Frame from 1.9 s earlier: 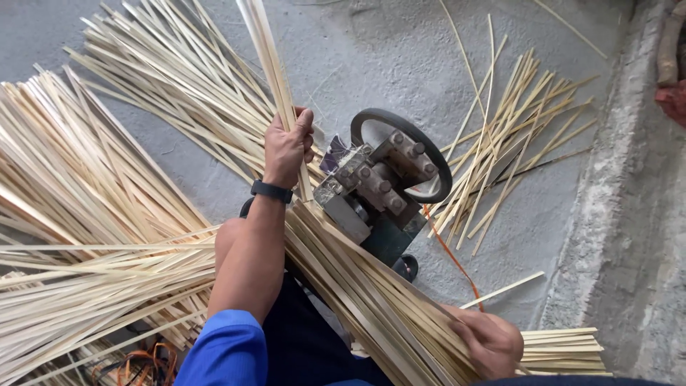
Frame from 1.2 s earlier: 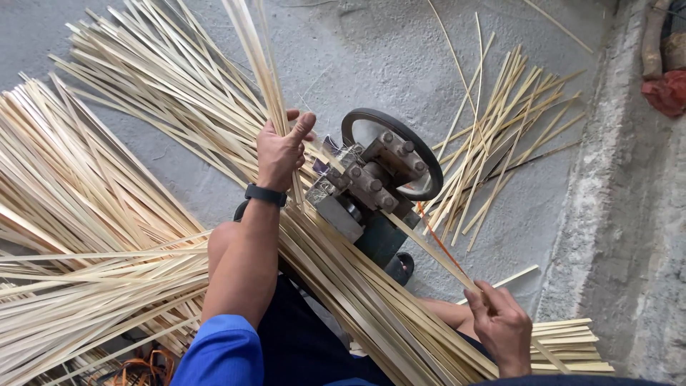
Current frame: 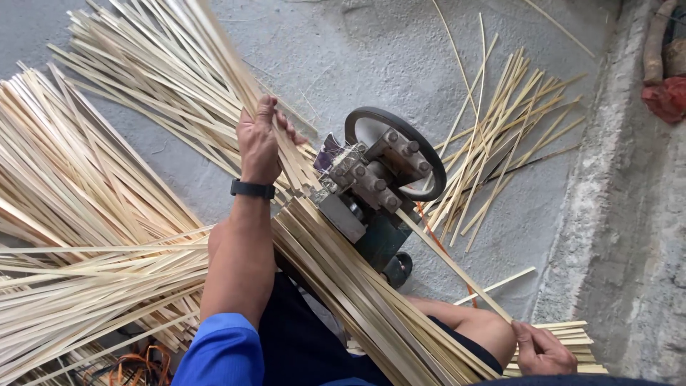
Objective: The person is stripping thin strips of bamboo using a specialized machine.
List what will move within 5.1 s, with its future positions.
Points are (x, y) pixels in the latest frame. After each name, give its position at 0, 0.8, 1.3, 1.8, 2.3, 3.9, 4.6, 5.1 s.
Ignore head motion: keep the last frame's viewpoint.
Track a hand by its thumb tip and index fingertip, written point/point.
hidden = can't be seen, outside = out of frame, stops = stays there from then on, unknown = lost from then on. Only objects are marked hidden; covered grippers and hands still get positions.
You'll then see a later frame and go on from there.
bunch of pale bamboo strips: (245, 91) (268, 83) (278, 83) (259, 83) (242, 85) (241, 88) (276, 88) (268, 89)
bamboo strip: (472, 284) (434, 250) (343, 164) hidden hidden hidden hidden hidden
bamboo strip: hidden hidden hidden (440, 299) (461, 284) hidden hidden hidden
bamboo strip: hidden hidden hidden hidden hidden (472, 290) (342, 162) hidden
left hand: (266, 97)/(277, 103) (312, 114)/(297, 110) (302, 106)/(305, 111) (282, 100)/(288, 106) (264, 99)/(272, 108) (266, 97)/(267, 101) (305, 109)/(305, 109) (292, 105)/(296, 107)
right hand: (517, 325)/(522, 322) (476, 294)/(480, 282) (467, 306)/(478, 295) (482, 328)/(486, 323) (493, 315)/(497, 313) (520, 331)/(523, 335) (478, 315)/(484, 308) (485, 335)/(487, 329)

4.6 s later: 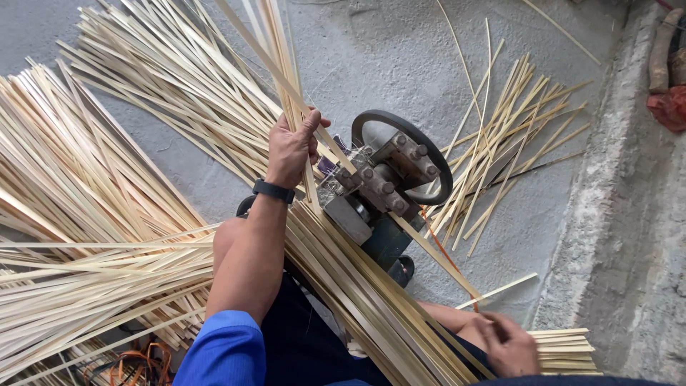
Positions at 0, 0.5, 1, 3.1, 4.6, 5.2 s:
bunch of pale bamboo strips: (286, 91) (278, 92) (259, 90) (266, 93) (256, 92) (276, 90)
bamboo strip: hidden (444, 315) (470, 298) hidden hidden hidden
bamboo strip: hidden hidden hidden hidden (475, 299) (419, 243)
left hand: (314, 112)/(314, 113) (301, 108)/(305, 110) (283, 102)/(285, 109) (295, 107)/(294, 112) (277, 101)/(285, 107) (311, 115)/(304, 114)
right hand: (479, 322)/(484, 315) (485, 342)/(487, 336) (506, 362)/(510, 354) (518, 344)/(521, 346) (510, 346)/(515, 337) (462, 320)/(465, 311)

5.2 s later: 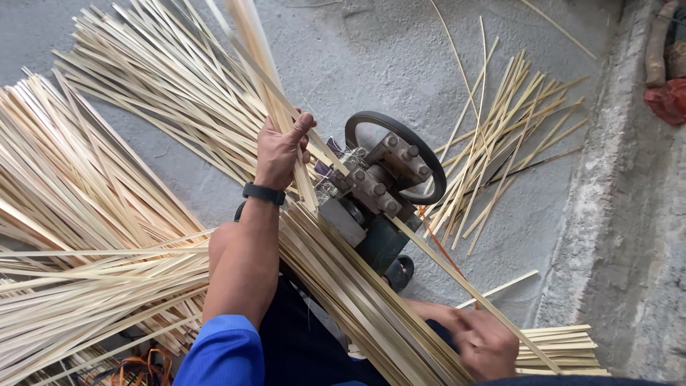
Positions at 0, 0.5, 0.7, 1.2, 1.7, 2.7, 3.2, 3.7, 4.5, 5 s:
bunch of pale bamboo strips: (271, 91) (278, 92) (272, 93) (250, 96) (249, 95) (279, 92) (255, 93) (241, 93) (276, 94) (265, 94)
bamboo strip: (418, 241) (284, 100) (283, 109) hidden hidden hidden hidden hidden hidden hidden
bamboo strip: hidden hidden hidden (440, 330) (472, 299) (312, 127) hidden hidden hidden hidden
bamboo strip: hidden hidden hidden hidden hidden hidden hidden (473, 297) (344, 172) hidden
left hand: (307, 116)/(301, 114) (307, 116)/(306, 115) (297, 112)/(298, 111) (276, 107)/(278, 109) (272, 106)/(275, 113) (308, 117)/(308, 118) (280, 105)/(283, 105) (263, 103)/(266, 102) (311, 120)/(305, 116) (295, 112)/(292, 111)
right hand: (463, 318)/(467, 308) (459, 349)/(459, 349) (467, 349)/(470, 347) (471, 357)/(471, 358) (523, 374)/(527, 365) (436, 343)/(438, 338) (441, 359)/(439, 348) (542, 352)/(539, 350) (416, 349)/(421, 332) (499, 346)/(499, 340)

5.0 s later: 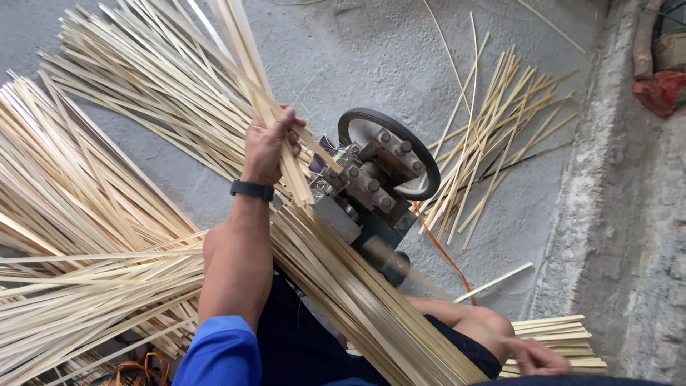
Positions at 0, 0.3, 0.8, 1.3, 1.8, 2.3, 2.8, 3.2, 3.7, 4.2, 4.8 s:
bunch of pale bamboo strips: (258, 91) (234, 90) (263, 89) (272, 91) (244, 91) (239, 92) (267, 91) (275, 89) (270, 90) (242, 90) (274, 91)
bamboo strip: (450, 300) (463, 286) (432, 254) (300, 127) hidden hidden hidden hidden hidden hidden hidden
bamboo strip: hidden hidden hidden hidden (433, 314) (463, 290) (439, 260) (338, 165) hidden hidden hidden
bamboo strip: hidden hidden hidden hidden hidden hidden hidden hidden (464, 289) (437, 257) (316, 130)
left hand: (289, 110)/(286, 108) (262, 101)/(264, 102) (302, 118)/(292, 111) (307, 119)/(302, 116) (271, 102)/(273, 101) (277, 112)/(265, 102) (308, 127)/(292, 111) (308, 119)/(301, 111) (296, 112)/(294, 107) (276, 107)/(270, 106) (307, 118)/(300, 111)
right hand: (496, 341)/(495, 334) (504, 325)/(505, 317) (465, 307)/(474, 293) (431, 328)/(433, 314) (476, 340)/(472, 336) (518, 339)/(526, 326) (476, 315)/(487, 295) (432, 333)/(433, 322) (507, 336)/(513, 327) (473, 304)/(483, 288) (437, 330)/(436, 325)

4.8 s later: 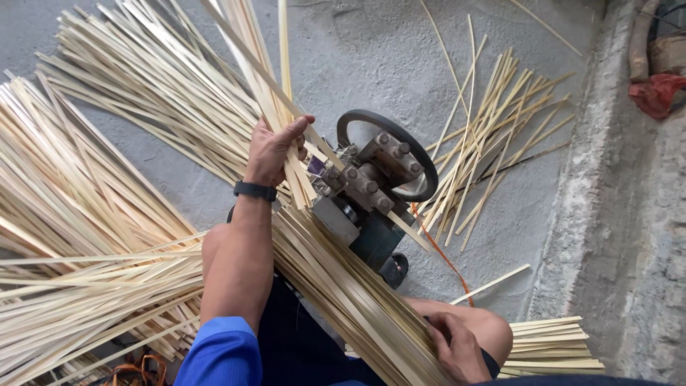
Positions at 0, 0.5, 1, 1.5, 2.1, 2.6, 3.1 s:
bunch of pale bamboo strips: (269, 94) (241, 96) (234, 92) (255, 96) (269, 97) (242, 96) (253, 91)
bamboo strip: hidden (434, 313) (455, 289) (433, 262) (306, 134) hidden hidden
bamboo strip: hidden hidden hidden hidden (417, 304) (458, 286) (430, 260)
left hand: (302, 121)/(296, 114) (263, 104)/(266, 107) (268, 110)/(264, 105) (294, 126)/(278, 108) (300, 121)/(294, 116) (270, 106)/(267, 105) (296, 118)/(280, 106)
right hand: (434, 331)/(434, 325) (483, 343)/(478, 339) (513, 330)/(514, 321) (481, 307)/(485, 293) (454, 334)/(454, 329) (500, 325)/(503, 316) (443, 308)/(449, 289)

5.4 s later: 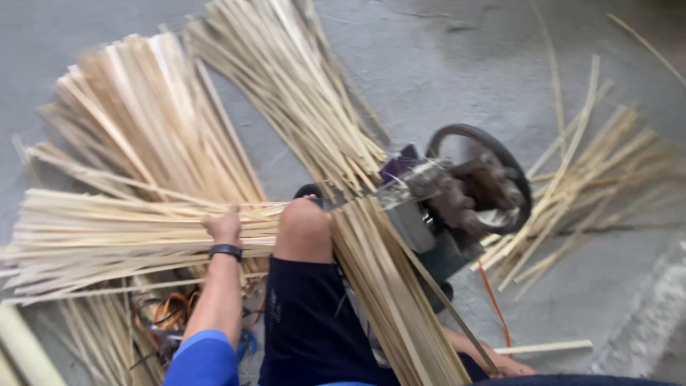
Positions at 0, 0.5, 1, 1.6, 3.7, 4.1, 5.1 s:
small bunch of bamboo strips: hidden hidden hidden hidden (421, 99) (403, 103) (412, 98)
bamboo strip: hidden hidden (507, 347) (438, 180) hidden hidden hidden
left hand: (238, 202)/(215, 208) (381, 131)/(378, 120) (413, 132)/(409, 126) (434, 140)/(440, 137) (429, 130)/(437, 137) (411, 121)/(423, 129) (443, 135)/(431, 138)

